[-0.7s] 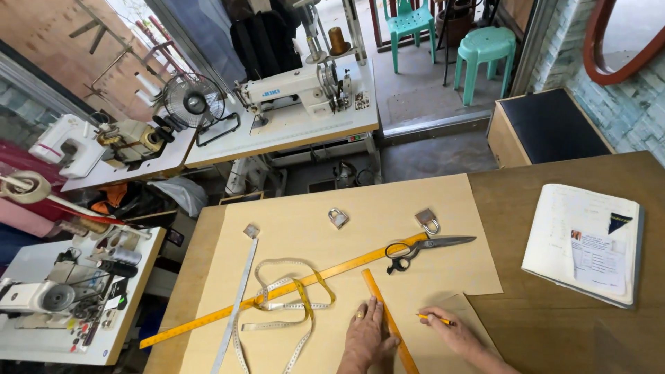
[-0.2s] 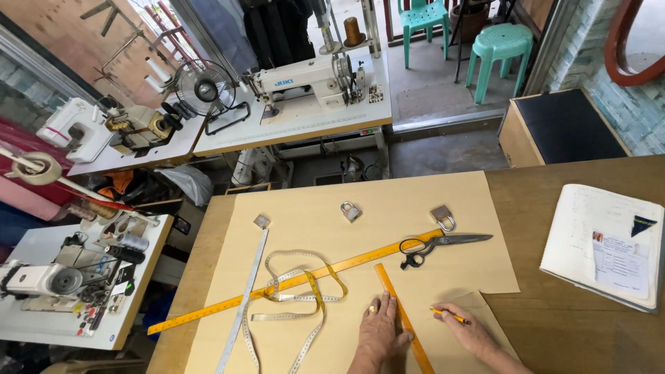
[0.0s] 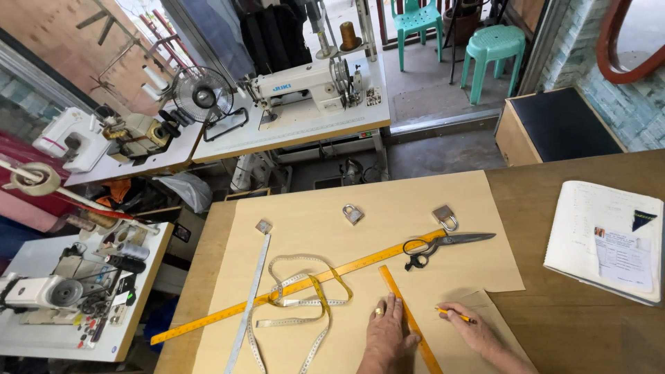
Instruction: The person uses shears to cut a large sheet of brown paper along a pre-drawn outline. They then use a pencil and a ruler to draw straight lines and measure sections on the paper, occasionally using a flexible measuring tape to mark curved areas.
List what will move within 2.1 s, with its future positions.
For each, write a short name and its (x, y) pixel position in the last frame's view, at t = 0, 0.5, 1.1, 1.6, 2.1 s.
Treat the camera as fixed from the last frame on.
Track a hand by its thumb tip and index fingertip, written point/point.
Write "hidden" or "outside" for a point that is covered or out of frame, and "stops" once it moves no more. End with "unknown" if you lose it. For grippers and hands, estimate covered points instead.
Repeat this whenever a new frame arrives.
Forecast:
yellow pencil: (454, 314) (439, 312) (440, 316) (424, 308) (411, 299)
short orange ruler: (409, 320) (411, 320) (396, 324) (393, 318) (396, 316)
left hand: (421, 336)/(399, 298) (421, 337)/(399, 299) (395, 338)/(387, 301) (397, 343)/(392, 303) (399, 345)/(394, 302)
right hand: (448, 314)/(437, 309) (432, 310)/(421, 305) (432, 312)/(430, 307) (416, 307)/(415, 301) (409, 301)/(400, 290)

